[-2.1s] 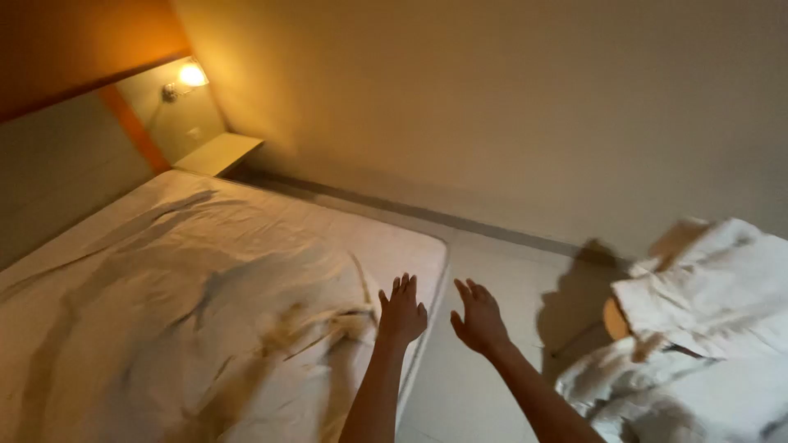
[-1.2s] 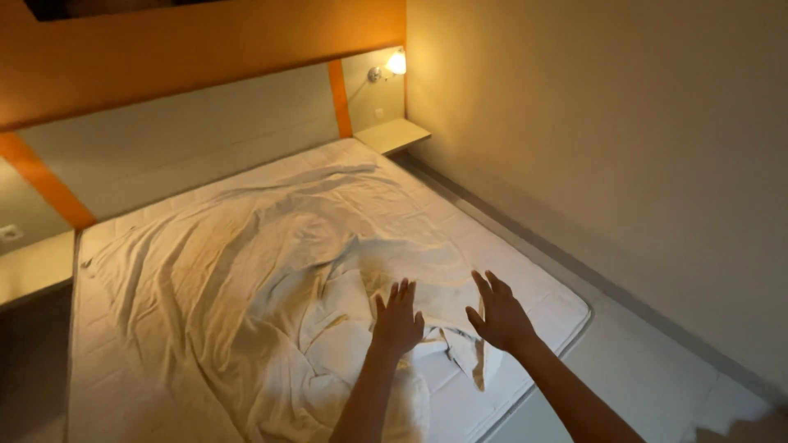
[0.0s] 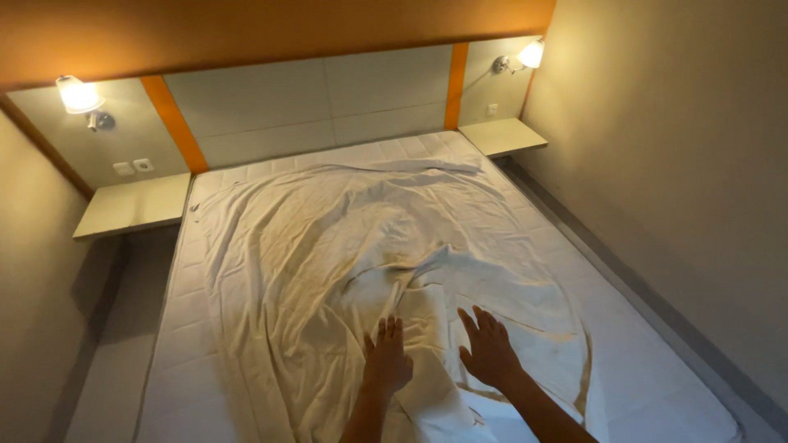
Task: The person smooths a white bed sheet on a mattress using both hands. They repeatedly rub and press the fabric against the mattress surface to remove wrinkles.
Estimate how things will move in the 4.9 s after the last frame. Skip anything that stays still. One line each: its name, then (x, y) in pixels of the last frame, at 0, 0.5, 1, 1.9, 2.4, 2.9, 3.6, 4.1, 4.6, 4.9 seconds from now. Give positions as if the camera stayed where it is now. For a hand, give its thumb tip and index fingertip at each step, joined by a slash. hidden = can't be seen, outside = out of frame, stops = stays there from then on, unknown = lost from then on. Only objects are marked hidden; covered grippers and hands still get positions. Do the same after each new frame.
left hand: (409, 358)/(396, 319) (402, 367)/(390, 332) (403, 382)/(389, 349) (400, 412)/(382, 378) (366, 427)/(349, 389) (357, 427)/(340, 385) (325, 414)/(314, 376) (287, 419)/(282, 377) (280, 413)/(274, 370) (267, 400)/(269, 357)
right hand: (461, 350)/(462, 308) (452, 349)/(450, 312) (448, 359)/(444, 322) (445, 375)/(439, 339) (436, 394)/(432, 352) (432, 395)/(430, 354) (407, 386)/(408, 346) (375, 408)/(379, 368) (367, 407)/(372, 368) (342, 399)/(350, 359)

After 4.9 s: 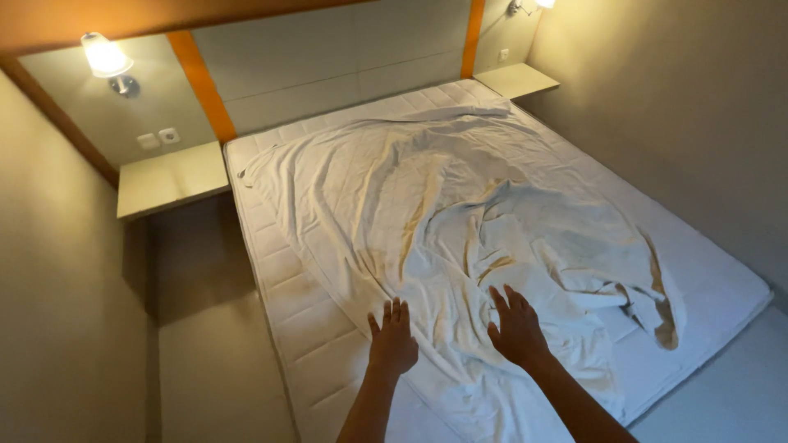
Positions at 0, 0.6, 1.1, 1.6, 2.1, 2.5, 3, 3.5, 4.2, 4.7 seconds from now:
left hand: (411, 339)/(400, 301) (367, 328)/(363, 289) (367, 324)/(364, 286) (347, 293)/(347, 260) (317, 266)/(321, 236) (313, 254)/(316, 226) (308, 232)/(312, 207) (282, 206)/(290, 182) (297, 185)/(304, 164) (293, 161)/(302, 142)
right hand: (490, 324)/(493, 287) (442, 339)/(451, 298) (437, 331)/(443, 294) (405, 304)/(416, 275) (365, 281)/(377, 253) (363, 268)/(373, 240) (351, 243)/(360, 217) (313, 220)/(325, 198) (332, 194)/(341, 173) (313, 176)/(324, 157)

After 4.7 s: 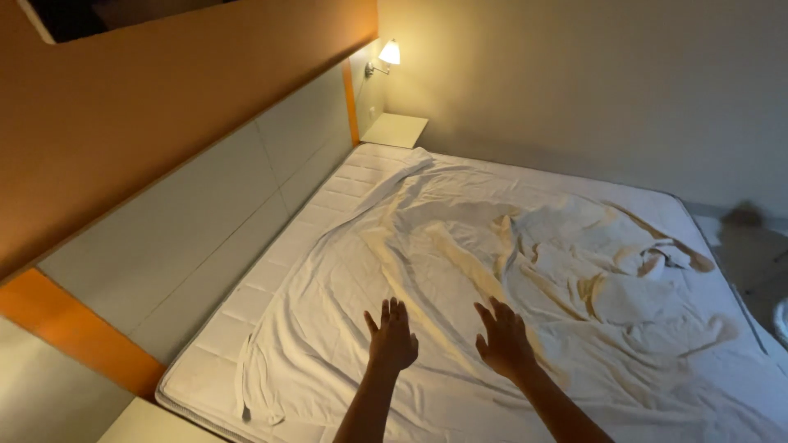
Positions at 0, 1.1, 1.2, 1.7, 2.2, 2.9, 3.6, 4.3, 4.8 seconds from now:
white bed sheet: (486, 277) (486, 277) (486, 277) (486, 277) (486, 277) (489, 291) (491, 293) (483, 280) (482, 285)
left hand: (411, 336)/(398, 302) (387, 355)/(377, 323) (379, 360)/(371, 328) (352, 382)/(349, 348) (352, 390)/(348, 357) (384, 400)/(375, 366) (383, 393)/(376, 367) (381, 392)/(379, 370) (377, 399)/(377, 375)
right hand: (479, 337)/(479, 303) (449, 347)/(453, 317) (442, 353)/(447, 323) (411, 388)/(420, 357) (416, 388)/(424, 361) (404, 389)/(415, 369) (401, 385)/(411, 368) (402, 387)/(413, 369) (395, 394)/(410, 377)

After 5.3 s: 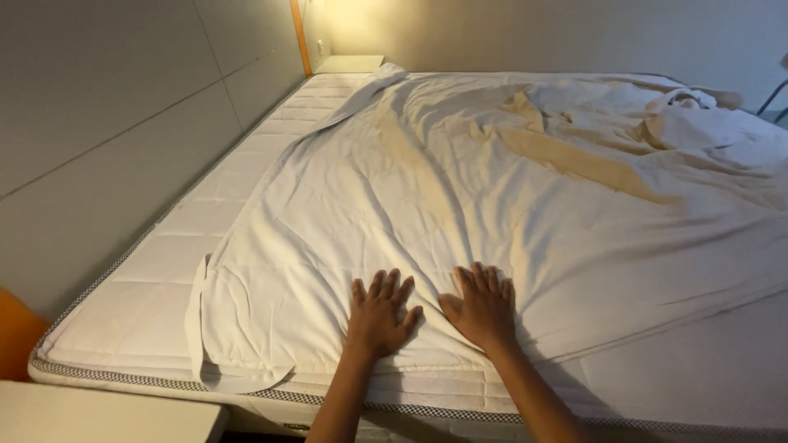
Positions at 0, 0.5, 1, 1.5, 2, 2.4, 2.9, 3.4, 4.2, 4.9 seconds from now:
white bed sheet: (492, 170) (474, 181) (476, 182) (466, 182) (474, 186) (485, 189) (496, 185) (492, 185) (475, 179) (461, 183)
left hand: (419, 309)/(408, 276) (471, 295)/(443, 260) (492, 311)/(476, 272) (488, 322)/(473, 281) (483, 331)/(471, 289) (504, 314)/(477, 281) (543, 313)/(523, 277) (543, 311)/(506, 271) (330, 279)/(317, 257) (312, 285)/(295, 259)
right hand: (443, 298)/(461, 267) (551, 276)/(554, 264) (551, 292)/(567, 266) (546, 307)/(574, 276) (542, 323)/(580, 290) (562, 310)/(578, 293) (607, 313)/(623, 286) (609, 313)/(627, 288) (403, 267)/(415, 242) (366, 258)/(378, 232)

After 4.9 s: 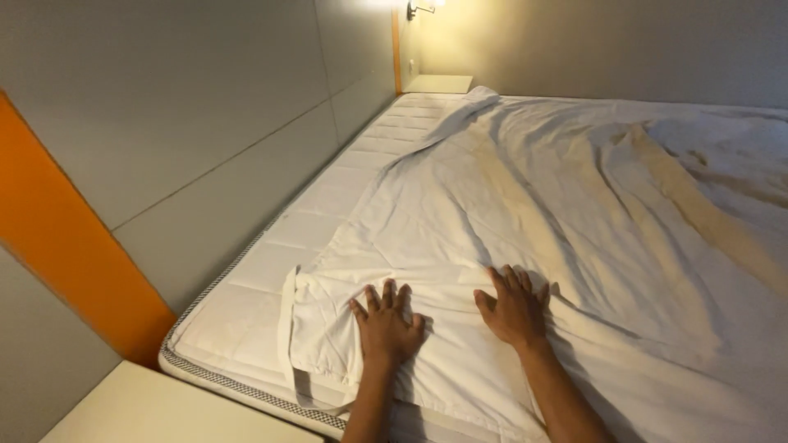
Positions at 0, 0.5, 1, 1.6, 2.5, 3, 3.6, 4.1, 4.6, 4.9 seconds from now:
white bed sheet: (591, 221) (582, 204) (578, 204) (566, 208) (506, 214) (509, 213) (490, 207) (497, 213) (502, 211) (491, 200)
left hand: (419, 316)/(401, 282) (431, 290)/(413, 278) (438, 272)/(429, 250) (410, 285)/(400, 264) (334, 284)/(318, 261) (308, 288)/(295, 265) (323, 292)/(297, 272) (304, 302)/(282, 279) (297, 310)/(274, 287) (331, 278)/(310, 251)
right hand: (476, 293)/(492, 266) (477, 255)/(495, 245) (462, 271)/(474, 249) (415, 302)/(418, 278) (344, 335)/(355, 291) (314, 331)/(326, 288) (376, 308)/(380, 271) (340, 330)/(350, 287) (345, 320)/(354, 282) (366, 272)/(373, 242)

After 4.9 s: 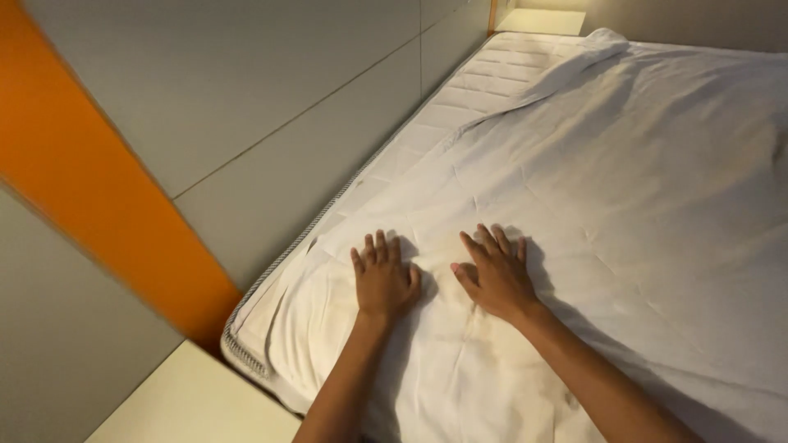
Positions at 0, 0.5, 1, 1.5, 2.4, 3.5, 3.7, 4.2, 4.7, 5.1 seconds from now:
white bed sheet: (634, 203) (588, 166) (560, 154) (542, 166) (599, 172) (663, 243) (670, 245) (716, 267) (787, 267) outside
left hand: (412, 270)/(390, 236) (431, 218)/(400, 196) (430, 211)/(409, 192) (416, 201)/(395, 184) (415, 227)/(414, 208) (423, 329)/(405, 295) (423, 332)/(407, 294) (425, 340)/(410, 302) (544, 365)/(516, 315) (573, 382)/(544, 327)
right hand: (454, 270)/(464, 234) (459, 200)/(464, 181) (437, 213)/(439, 183) (419, 196)/(427, 168) (440, 221)/(441, 205) (439, 368)/(458, 309) (441, 376)/(459, 316) (451, 377)/(470, 320) (606, 379)/(601, 352) (618, 399)/(628, 356)

